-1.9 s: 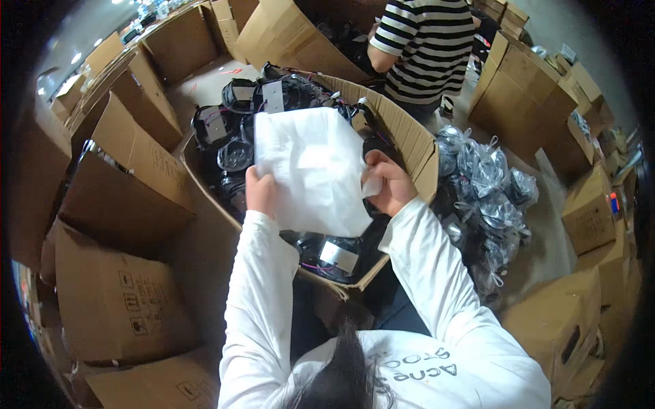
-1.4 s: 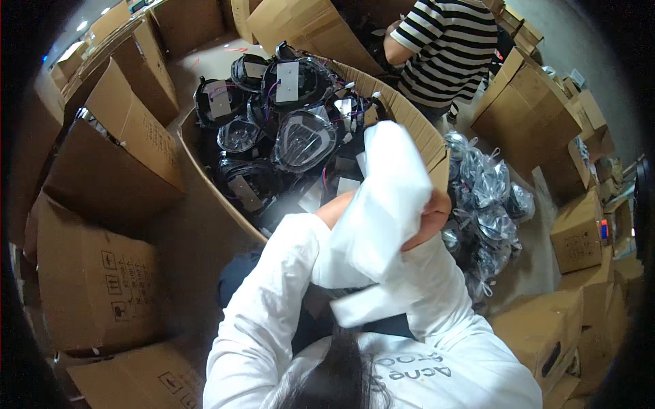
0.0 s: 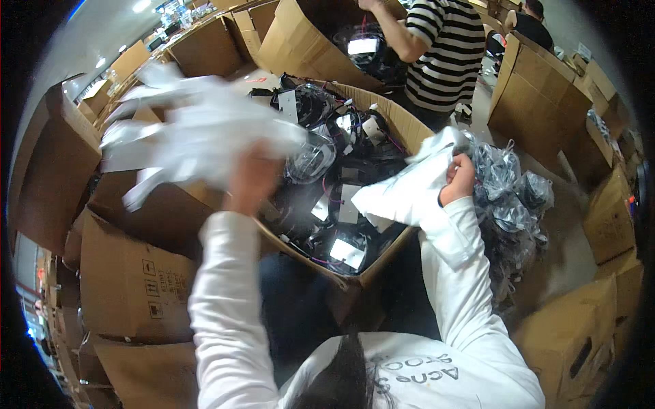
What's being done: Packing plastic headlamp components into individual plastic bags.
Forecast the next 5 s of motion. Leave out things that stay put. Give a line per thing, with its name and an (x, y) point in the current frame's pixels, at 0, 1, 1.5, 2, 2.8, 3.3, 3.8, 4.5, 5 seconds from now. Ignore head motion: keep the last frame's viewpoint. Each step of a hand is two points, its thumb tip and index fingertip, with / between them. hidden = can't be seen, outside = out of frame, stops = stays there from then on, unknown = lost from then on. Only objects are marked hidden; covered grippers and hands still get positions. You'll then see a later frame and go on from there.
stack of white plastic bags: (205, 133) (312, 185) (336, 205) (332, 222) stops
translucent plastic bag: hidden hidden hidden (170, 160) (362, 318) (327, 359) (148, 197) (315, 200) (310, 189)
left hand: (284, 158)/(276, 159) (258, 155)/(269, 159) (370, 253)/(362, 240) (205, 178)/(199, 177) (379, 344)/(378, 285) (329, 391)/(340, 379) (160, 218)/(155, 202) (314, 213)/(305, 202) (277, 175)/(276, 179)
right hand: (466, 161)/(467, 165) (372, 151)/(371, 147) (374, 193)/(371, 187) (519, 244)/(507, 233) (368, 362)/(377, 344) outside/(388, 397) outside unknown

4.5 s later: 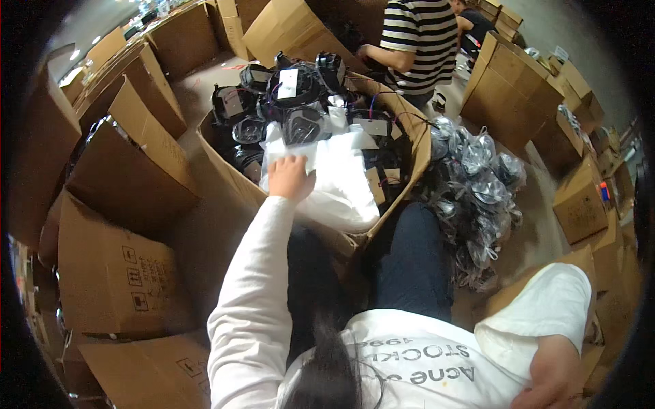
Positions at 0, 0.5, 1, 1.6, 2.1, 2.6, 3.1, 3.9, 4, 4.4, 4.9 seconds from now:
translucent plastic bag: (317, 164) (326, 143) (326, 94) (316, 115) (347, 130) (374, 143) (380, 100) (395, 128) (395, 128) (392, 122) (414, 107)
black headlamp with clear lens: (305, 125) (305, 125) (305, 125) (305, 125) (305, 125) (305, 125) (311, 124) (326, 110) (325, 111) (304, 98) (308, 95)
black headlamp with metal plate: (376, 185) (376, 185) (376, 185) (376, 185) (376, 185) (376, 185) (376, 185) (378, 186) (377, 188) (375, 178) (373, 114)
left hand: (317, 175)/(307, 166) (296, 128)/(291, 134) (323, 127)/(326, 116) (345, 142)/(336, 139) (316, 137)/(306, 140) (362, 165)/(364, 154) (300, 123)/(282, 123) (327, 122)/(305, 120) (324, 120)/(302, 118) (302, 99)/(281, 100) (263, 106)/(255, 104)

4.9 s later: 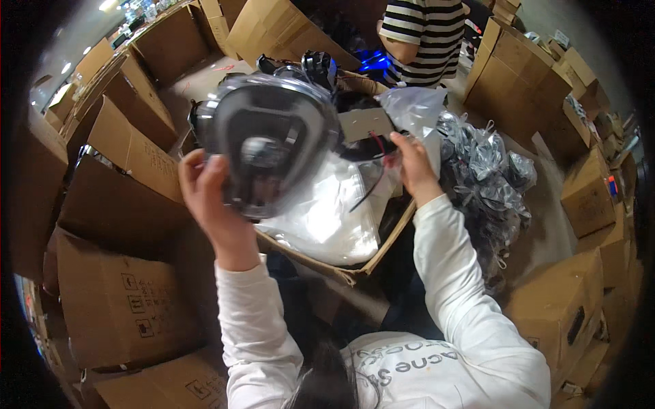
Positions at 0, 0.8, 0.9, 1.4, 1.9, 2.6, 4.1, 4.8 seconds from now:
translucent plastic bag: (414, 118) (392, 128) (394, 127) (404, 147) (418, 149) (411, 152) (344, 217) (352, 205)
black headlamp with clear lens: (266, 143) (301, 127) (296, 124) (327, 151) (359, 163) (368, 221) hidden (343, 192)
left hand: (216, 159)/(209, 151) (257, 149)/(281, 134) (249, 153)/(272, 131) (290, 160)/(307, 152) (344, 173)/(313, 159) (275, 219)/(347, 180) (353, 234)/(374, 215) (323, 186)/(330, 205)
right hand: (394, 135)/(390, 135) (352, 128)/(349, 121) (352, 128)/(347, 111) (346, 175)/(331, 156) (377, 153)/(367, 139) (456, 147)/(431, 145) (355, 245)/(339, 218) (374, 189)/(356, 181)

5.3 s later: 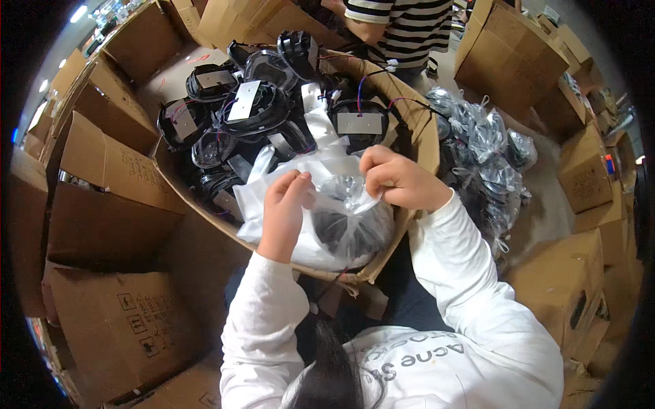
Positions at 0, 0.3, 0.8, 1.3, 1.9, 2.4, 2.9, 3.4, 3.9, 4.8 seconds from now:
translucent plastic bag: (350, 217) (351, 234) (366, 213) (343, 226) (353, 209) (493, 139) hidden hidden hidden hidden
black headlamp with clear lens: (350, 222) (349, 239) (362, 214) (346, 234) (349, 214) (493, 139) hidden hidden hidden hidden
translucent plastic bag: hidden hidden hidden hidden hidden (298, 209) (322, 179) (306, 153) (300, 170) (355, 134)
left hand: (305, 174)/(311, 192) (318, 185)/(320, 202) (391, 296)/(368, 295) (318, 215)/(326, 194) (377, 263)/(368, 261) (303, 248)/(298, 229) (271, 177)/(274, 171) (252, 170)/(252, 162) (285, 179)/(286, 173) (289, 176)/(289, 167)
right hand: (378, 196)/(378, 193) (400, 257)/(400, 242) (360, 156)/(376, 164) (338, 227)/(327, 212) (352, 163)/(357, 166) (554, 162)/(531, 157) (433, 158)/(420, 141) (352, 147)/(328, 155) (360, 145)/(338, 160) (417, 131)/(429, 113)

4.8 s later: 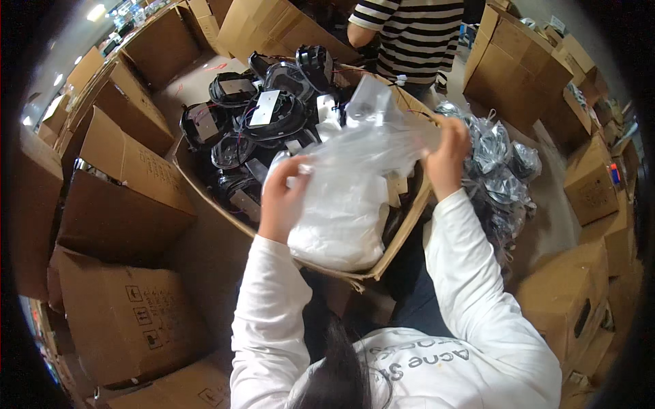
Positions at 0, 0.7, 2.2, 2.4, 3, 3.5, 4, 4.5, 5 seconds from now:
translucent plastic bag: (368, 138) (431, 104) (359, 111) (353, 116) (320, 104) (315, 133) (376, 203) (387, 192) (367, 200)
black headlamp with clear lens: (273, 115) (274, 114) (350, 167) (323, 192) (324, 208) (303, 145) (367, 227) (381, 217) (370, 214)
left hand: (308, 174)/(308, 166) (252, 125)/(251, 133) (327, 230)/(338, 189) (284, 200)/(286, 168) (254, 168)/(297, 144) (261, 155)/(238, 148) (329, 210)/(327, 205) (312, 205)/(302, 195) (343, 193)/(352, 176)
right hand: (425, 137)/(435, 121) (393, 123)/(399, 124) (362, 148)/(353, 145) (339, 153)/(330, 160) (433, 126)/(401, 157) (413, 138)/(394, 91) (435, 129)/(417, 118) (425, 113)/(414, 116) (355, 206)/(341, 194)

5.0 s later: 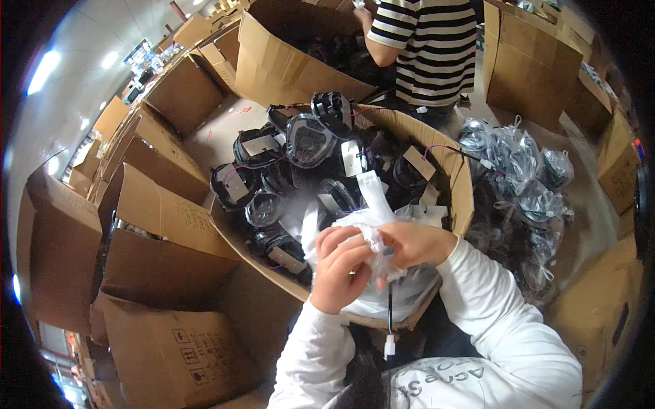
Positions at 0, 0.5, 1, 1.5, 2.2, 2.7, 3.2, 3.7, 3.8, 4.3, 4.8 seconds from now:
translucent plastic bag: (389, 271) (413, 259) (414, 295) (404, 271) (411, 238) (495, 163) hidden hidden hidden hidden hidden
black headlamp with clear lens: (394, 281) (413, 267) (414, 312) (404, 276) (411, 238) (495, 166) hidden hidden hidden hidden hidden
translucent plastic bag: hidden hidden hidden hidden hidden (378, 234) (336, 188) (358, 227) (363, 232) (369, 249) (365, 251)
left hand: (367, 263)/(372, 251) (419, 330)/(422, 327) (382, 304)/(395, 286) (397, 328)/(407, 320) (398, 268)/(407, 257) (381, 282)/(376, 263) (320, 237)/(326, 233) (357, 256)/(353, 225) (359, 263)/(356, 229) (335, 278)/(333, 240) (357, 269)/(350, 240)
right hand: (378, 279)/(364, 268) (413, 189)/(421, 191) (389, 318)/(378, 299) (399, 224)/(404, 224) (442, 150)/(432, 161) (489, 164)/(488, 172) (440, 186)/(436, 174) (382, 249)/(371, 195) (380, 247)/(373, 191) (395, 229)/(404, 224) (361, 268)/(377, 262)

